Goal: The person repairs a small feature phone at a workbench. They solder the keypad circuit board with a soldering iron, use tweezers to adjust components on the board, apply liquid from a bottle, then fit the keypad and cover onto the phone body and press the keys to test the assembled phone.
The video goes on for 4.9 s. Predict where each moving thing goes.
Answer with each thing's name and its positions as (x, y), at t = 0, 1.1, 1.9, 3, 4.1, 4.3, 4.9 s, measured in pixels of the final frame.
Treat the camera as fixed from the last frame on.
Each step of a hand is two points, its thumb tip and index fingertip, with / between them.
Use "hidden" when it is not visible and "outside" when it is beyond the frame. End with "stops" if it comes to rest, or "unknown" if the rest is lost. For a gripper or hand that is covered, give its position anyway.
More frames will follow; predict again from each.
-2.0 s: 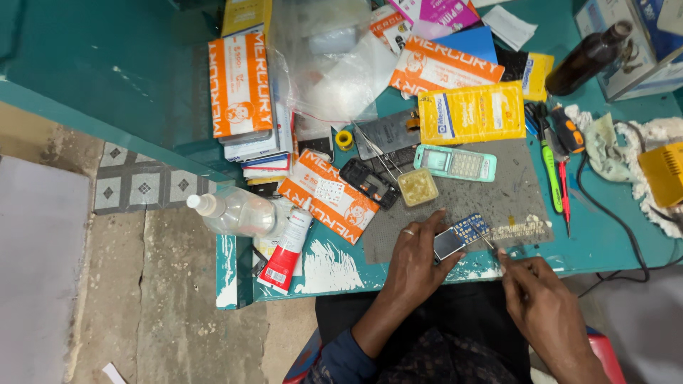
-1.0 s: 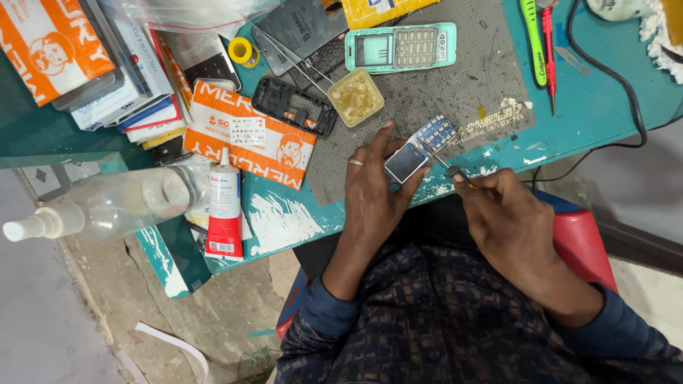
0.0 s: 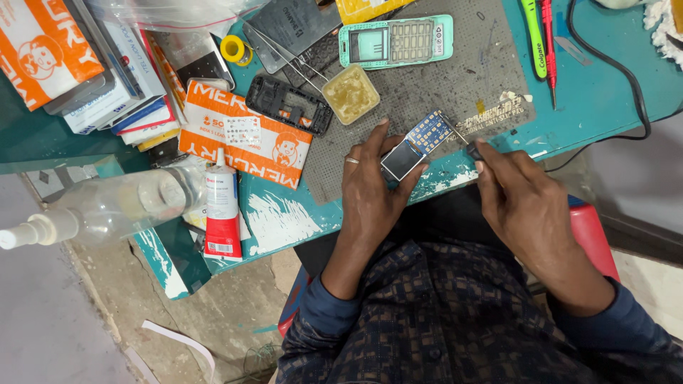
yellow-handled soldering iron: (474, 151) (474, 149) (470, 155) (468, 154) (462, 157) (459, 160) (460, 163)
right hand: (481, 169)/(480, 145) (480, 171)/(473, 143) (479, 178)/(470, 147) (478, 176)/(470, 146) (470, 179)/(463, 150) (464, 182)/(465, 158) (466, 182)/(467, 168)

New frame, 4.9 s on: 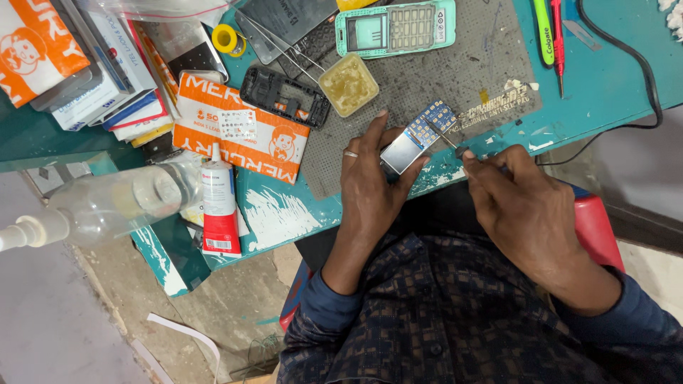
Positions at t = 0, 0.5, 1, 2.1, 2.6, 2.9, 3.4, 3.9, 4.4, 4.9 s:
yellow-handled soldering iron: (463, 155) (461, 157) (457, 159) (451, 163) (462, 156) (475, 144) (474, 141) (496, 137) (533, 132) (540, 133)
left hand: (425, 159)/(381, 111) (426, 158)/(382, 111) (426, 158)/(380, 113) (425, 158)/(380, 113) (425, 158)/(380, 112) (425, 159)/(380, 112) (424, 159)/(382, 113) (423, 160)/(397, 120) (466, 184)/(438, 113) (467, 183)/(439, 113)
right hand: (468, 175)/(470, 160) (467, 177)/(470, 159) (467, 179)/(466, 165) (459, 188)/(453, 167) (467, 178)/(467, 168) (478, 165)/(481, 154) (479, 163)/(480, 146) (500, 148)/(507, 137) (539, 146)/(548, 137) (544, 146)/(553, 137)

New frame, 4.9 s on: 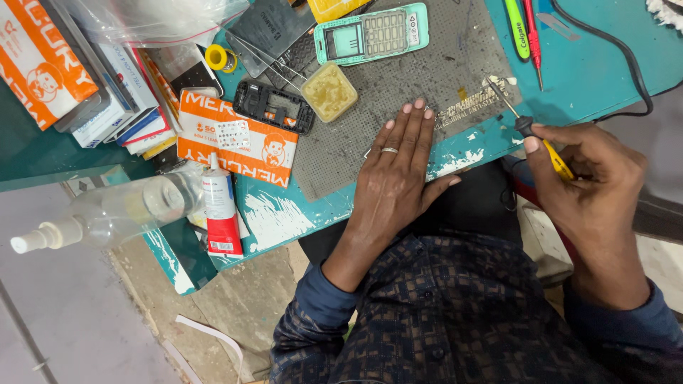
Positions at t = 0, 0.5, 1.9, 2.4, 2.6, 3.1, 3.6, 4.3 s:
yellow-handled soldering iron: (526, 127) (651, 41) hidden hidden hidden hidden hidden hidden
blue phone circuit board with screen: hidden hidden (393, 143) (390, 144) (392, 142) (390, 141) (358, 153) (358, 153)
left hand: (460, 181)/(427, 112) (452, 180)/(426, 111) (418, 167)/(388, 129) (421, 167)/(389, 128) (419, 167)/(388, 129) (400, 162)/(380, 123) (390, 195)/(367, 177) (290, 71)/(294, 62)
right hand: (531, 139)/(540, 130) (645, 85)/(676, 59) unknown

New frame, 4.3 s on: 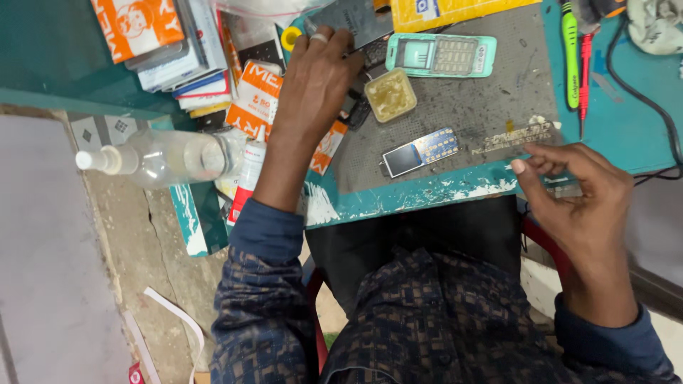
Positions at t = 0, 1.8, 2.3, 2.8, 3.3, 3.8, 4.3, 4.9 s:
metal tweezers: hidden outside (630, 167) (584, 157) (582, 153) (574, 160) (491, 193) (468, 192)
stained pale green cloth: (655, 26) hidden (588, 93) (496, 85) (430, 64) (378, 48) (325, 32) (325, 32)
right hand: (517, 163)/(529, 148) outside (633, 165)/(622, 146) (587, 150)/(571, 134) (594, 145)/(572, 137) (584, 162)/(568, 157) (461, 192)/(483, 184) (456, 228)/(466, 205)

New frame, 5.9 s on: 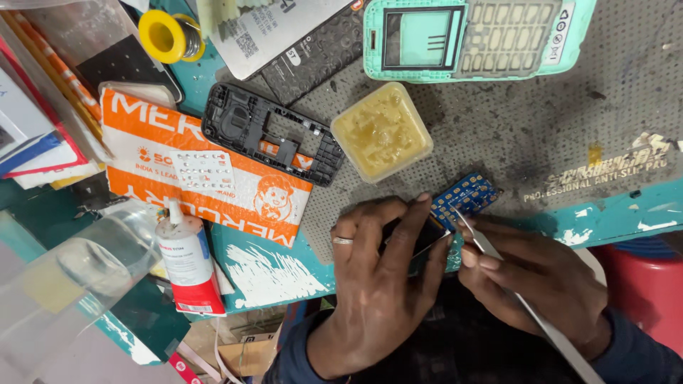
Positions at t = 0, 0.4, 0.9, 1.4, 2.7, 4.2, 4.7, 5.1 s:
metal tweezers: (518, 295) (505, 297) stops
right hand: (464, 264)/(481, 252) (447, 255)/(472, 248) (449, 255)/(474, 248) (454, 266)/(474, 250) (451, 263)/(473, 254) (453, 268)/(474, 254) stops

